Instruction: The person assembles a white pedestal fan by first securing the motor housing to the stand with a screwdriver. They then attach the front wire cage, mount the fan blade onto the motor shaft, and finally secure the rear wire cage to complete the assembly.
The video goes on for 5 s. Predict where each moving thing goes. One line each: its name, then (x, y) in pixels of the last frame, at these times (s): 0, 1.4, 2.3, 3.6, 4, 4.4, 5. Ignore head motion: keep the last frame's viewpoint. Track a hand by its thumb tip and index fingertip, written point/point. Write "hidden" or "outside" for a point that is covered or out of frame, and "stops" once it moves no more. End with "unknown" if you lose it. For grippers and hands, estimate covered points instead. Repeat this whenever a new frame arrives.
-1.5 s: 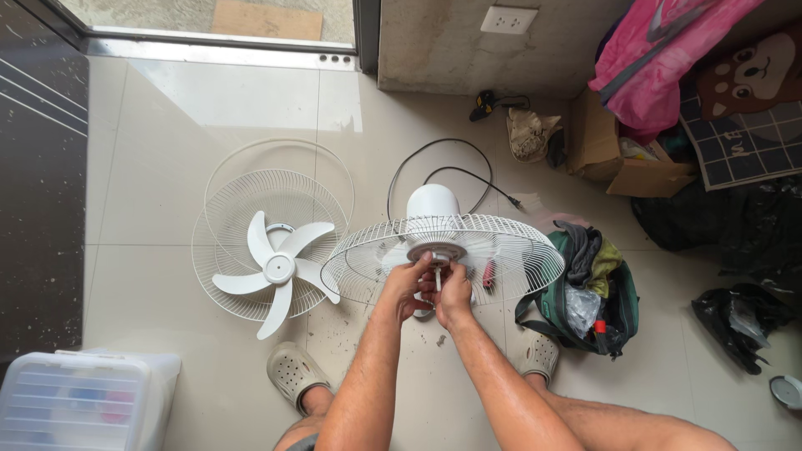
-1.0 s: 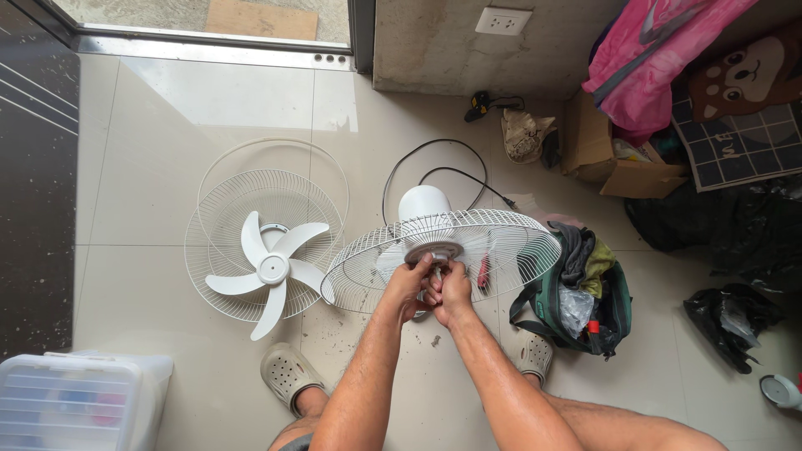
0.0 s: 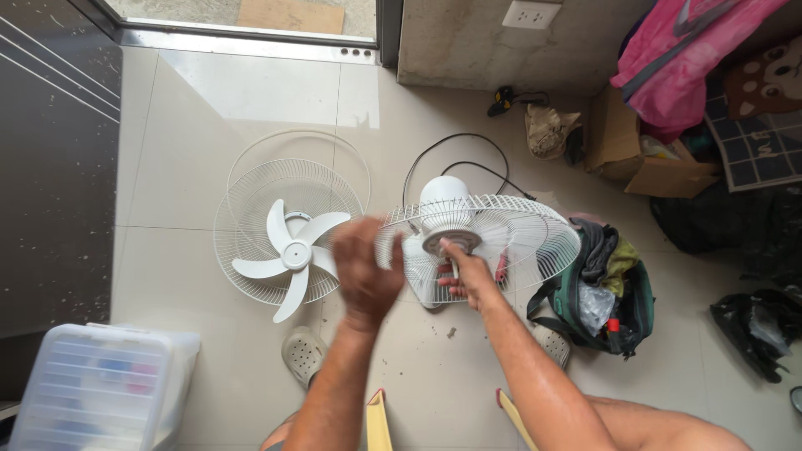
five-bladed white fan blade: (296, 256) (296, 256) (296, 256) (250, 203) (377, 252) (515, 351) (484, 299)
left hand: (398, 233)/(378, 219) (372, 231)/(341, 209) (361, 308)/(343, 294) (246, 277)/(237, 266) (255, 326)/(234, 298) (514, 395)/(511, 353) (444, 321)/(450, 301)
right hand: (445, 244)/(442, 259) (449, 225)/(448, 246) (333, 301)/(331, 277) (237, 229)/(271, 178) (392, 258)/(367, 221) (525, 343)/(502, 307) (475, 325)/(514, 271)

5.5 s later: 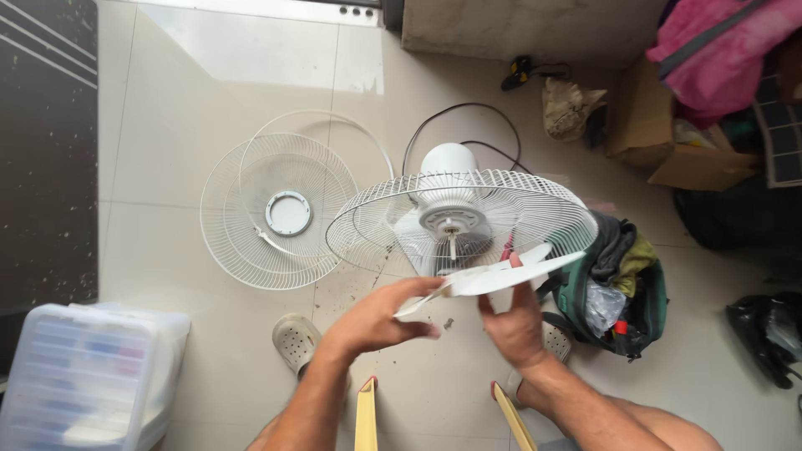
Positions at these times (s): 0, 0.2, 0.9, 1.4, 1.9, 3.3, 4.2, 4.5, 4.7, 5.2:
white fan body with rear wire cage: (452, 209) (452, 209) (452, 209) (452, 209) (452, 209) (452, 209) (447, 214) (453, 236) (457, 255) (451, 259)
five-bladed white fan blade: (464, 283) (460, 281) (444, 287) (443, 286) (442, 283) (444, 265) (453, 257) (457, 280) (463, 304) (463, 312)
left hand: (435, 336)/(442, 283) (422, 316)/(441, 300) (401, 309)/(407, 292) (397, 286)/(396, 270) (412, 289)/(391, 251) (449, 278)/(416, 250) (439, 271)/(425, 253) (445, 293)/(433, 267) (437, 306)/(432, 281) (442, 309)/(439, 292)
right hand: (477, 293)/(506, 256) (481, 298)/(484, 274) (487, 302)/(487, 284) (476, 290)/(482, 278) (472, 292)/(477, 280) (496, 290)/(509, 285) (459, 273)/(449, 275) (467, 290)/(457, 295) (473, 312)/(465, 313) (475, 316)/(465, 317)

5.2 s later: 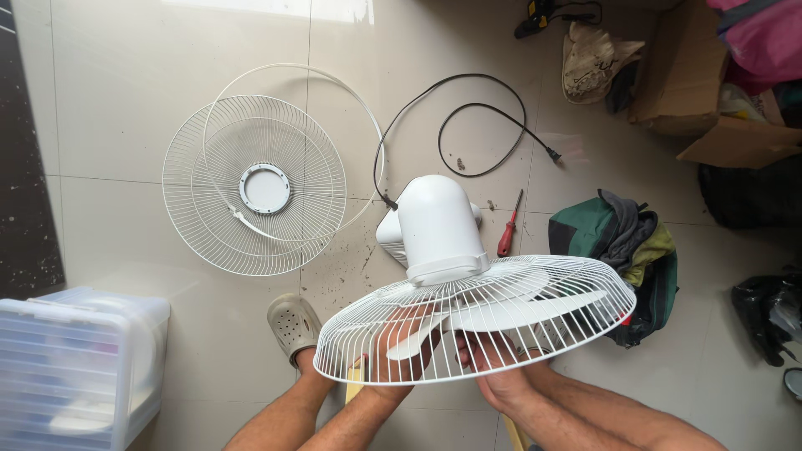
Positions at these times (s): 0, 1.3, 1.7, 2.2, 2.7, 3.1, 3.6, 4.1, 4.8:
white fan body with rear wire cage: (451, 278) (444, 279) (444, 278) (445, 231) (446, 219) (418, 198) (404, 212) (416, 202) (409, 200)
five-bladed white fan blade: (461, 319) (451, 325) (450, 322) (452, 283) (450, 271) (425, 252) (411, 260) (425, 253) (422, 252)
small white blade cap nut: (478, 275) (478, 275) (478, 275) (478, 275) (478, 275) (478, 275) (476, 272) (482, 278) (428, 292)
left hand: (438, 332)/(436, 313) (415, 329)/(414, 302) (427, 330)/(428, 303) (441, 308)/(443, 274) (441, 293)/(441, 263) (418, 274)/(418, 252) (409, 285)/(403, 256) (416, 275)/(409, 249) (411, 276)/(404, 243)
right hand: (475, 327)/(464, 325) (469, 324)/(462, 324) (468, 323)/(462, 321) (464, 297)/(456, 304) (457, 294)/(448, 297) (461, 301)/(469, 287) (475, 276)/(481, 261) (496, 269)/(472, 266) (421, 287)/(445, 272)

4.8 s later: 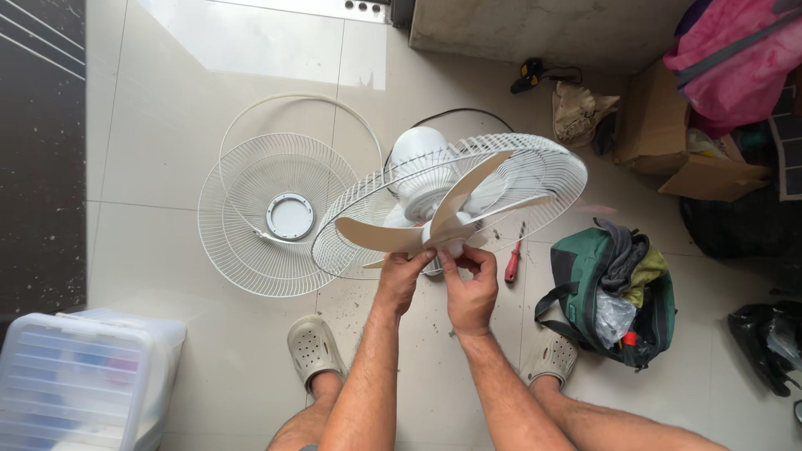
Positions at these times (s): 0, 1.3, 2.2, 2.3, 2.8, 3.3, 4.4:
right hand: (443, 257)/(463, 247) (451, 249)/(467, 237) (461, 242)/(470, 242) (456, 244)/(469, 242) (456, 243)/(466, 244) (450, 247)/(466, 244) (465, 236)/(459, 240)

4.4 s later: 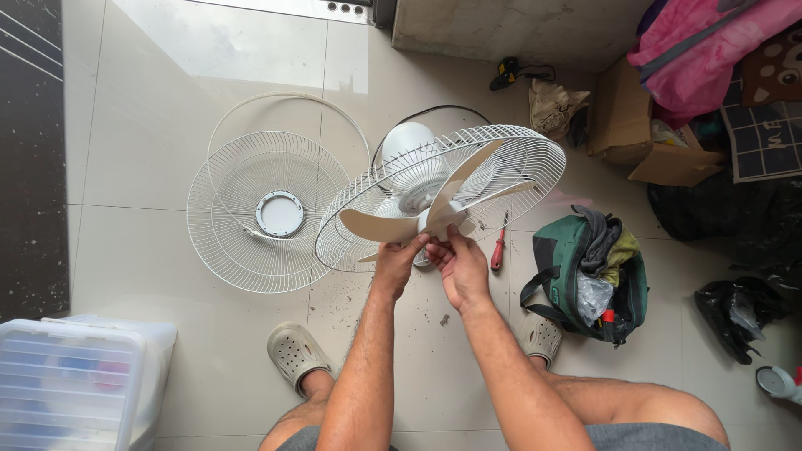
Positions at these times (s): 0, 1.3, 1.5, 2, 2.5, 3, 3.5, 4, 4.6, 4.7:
left hand: (425, 237)/(424, 223) (424, 236)/(423, 224) (425, 237)/(421, 222) (425, 235)/(425, 225) (411, 228)/(410, 219) (418, 219)/(412, 207) (420, 221)/(417, 210) (414, 222)/(410, 213) (415, 227)/(413, 217) (408, 228)/(409, 222)
right hand: (453, 228)/(446, 233) (444, 237)/(438, 246) (447, 229)/(448, 236) (455, 227)/(433, 241) (451, 223)/(427, 241) (426, 237)/(437, 247) (429, 236)/(437, 251) (430, 234)/(427, 254) (428, 237)/(435, 237) (425, 236)/(431, 249)

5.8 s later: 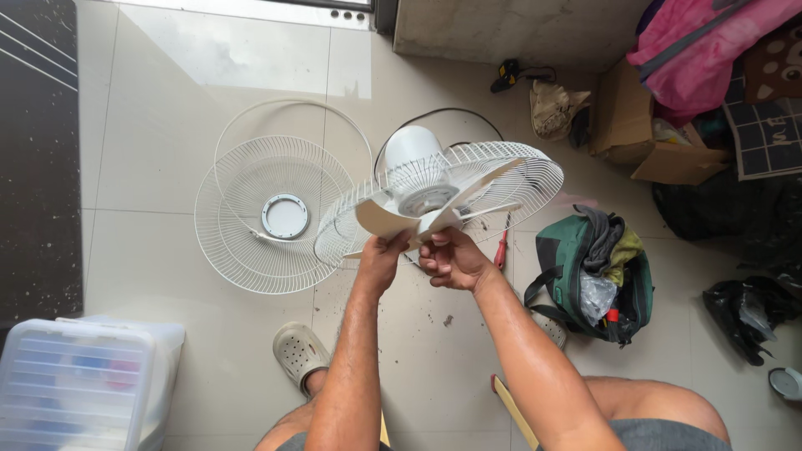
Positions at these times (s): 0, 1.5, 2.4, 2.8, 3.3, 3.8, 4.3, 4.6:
white fan body with rear wire cage: (425, 187) (427, 186) (429, 187) (431, 187) (430, 190) (426, 185) (434, 180) (469, 189)
five-bladed white fan blade: (431, 225) (434, 223) (434, 223) (436, 225) (438, 226) (435, 222) (439, 218) (461, 224)
small white blade cap nut: (437, 236) (438, 233) (438, 234) (440, 235) (443, 237) (441, 229) (444, 224) (461, 233)
left hand: (406, 232)/(409, 226) (415, 228)/(414, 223) (415, 226)/(414, 221) (420, 227)/(421, 220) (424, 228)/(425, 221) (310, 232)/(306, 229) (310, 225)/(316, 213) (338, 195)/(349, 185)
right hand: (434, 235)/(432, 252) (429, 243)/(435, 252) (428, 243)/(445, 249) (433, 244)/(436, 252) (436, 240)/(434, 237) (547, 211)/(546, 217) (551, 199)/(539, 193) (569, 242)/(561, 234)

